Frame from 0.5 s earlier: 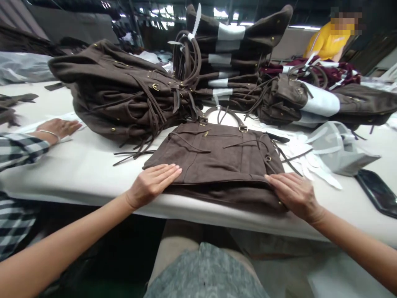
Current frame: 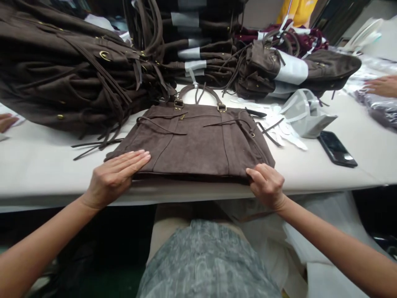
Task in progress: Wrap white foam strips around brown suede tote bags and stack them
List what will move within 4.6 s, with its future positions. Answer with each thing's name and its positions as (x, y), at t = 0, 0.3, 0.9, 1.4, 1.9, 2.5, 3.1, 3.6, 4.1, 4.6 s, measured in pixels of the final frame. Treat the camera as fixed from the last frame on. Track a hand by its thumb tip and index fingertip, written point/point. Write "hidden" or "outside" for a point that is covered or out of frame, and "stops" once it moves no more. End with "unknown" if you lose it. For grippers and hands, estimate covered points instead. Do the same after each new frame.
brown suede tote bag: (194, 142) (194, 144) (194, 130) (182, 24) (193, 123) (199, 122) (189, 126) (188, 110) (188, 114) (193, 121)
left hand: (129, 171)/(149, 161) (134, 178)/(146, 165) (146, 151)/(163, 131) unknown
right hand: (255, 173)/(245, 173) (258, 176)/(244, 159) (255, 145)/(245, 139) outside (250, 125)/(247, 119) (250, 134)/(243, 126) (226, 142)/(227, 141) (234, 164)/(226, 159) (261, 107)/(253, 108) (253, 125)/(248, 112)

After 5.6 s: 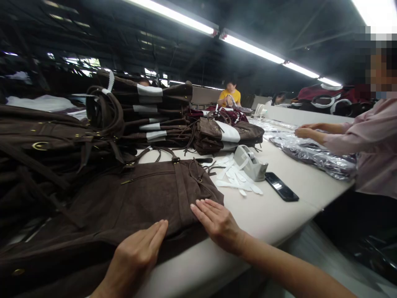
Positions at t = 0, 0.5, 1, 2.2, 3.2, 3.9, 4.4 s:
brown suede tote bag: (133, 211) (135, 210) (130, 216) (143, 208) (137, 210) (163, 206) (165, 205)
left hand: (150, 242)/(167, 229) (172, 232)/(186, 216) (176, 231)/(185, 215) (176, 231)/(185, 215) (175, 236)/(190, 215) (171, 241)/(196, 224) (169, 248)/(199, 228)
right hand: (206, 220)/(193, 209) (223, 212)/(215, 201) (202, 203)/(217, 201) (204, 192)/(203, 198) (197, 175)/(197, 181) (217, 218)/(209, 212) (221, 197)/(216, 210)

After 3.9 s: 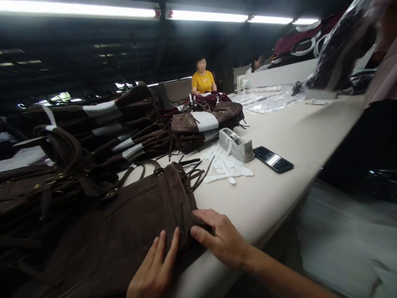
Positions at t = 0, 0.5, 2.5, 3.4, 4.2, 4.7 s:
brown suede tote bag: (127, 236) (130, 234) (103, 262) (103, 267) (113, 254) (170, 245)
left hand: (156, 263)/(177, 237) (153, 272)/(179, 241) (181, 212)/(177, 189) (192, 201)/(188, 189) (181, 204)/(179, 191) outside
right hand: (191, 228)/(188, 219) (200, 197)/(200, 211) (183, 213)/(183, 206) (194, 219)/(190, 203) (201, 223)/(204, 202) (236, 201)/(238, 183)

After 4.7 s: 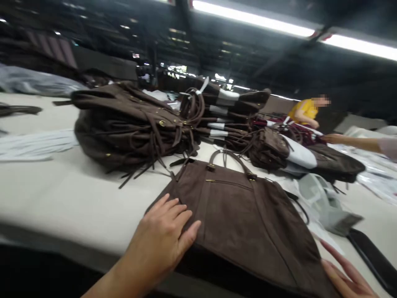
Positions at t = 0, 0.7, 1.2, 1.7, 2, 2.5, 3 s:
brown suede tote bag: (239, 228) (213, 230) (208, 229) (212, 226) (201, 228) (223, 223) (222, 225)
left hand: (198, 229)/(196, 216) (195, 258)/(187, 229) (161, 248)/(161, 222) (155, 238)/(153, 251) (148, 241)/(148, 253) unknown
right hand: (317, 257)/(318, 240) (184, 207)/(169, 202) (175, 213)/(175, 214) (176, 210)/(178, 205) unknown

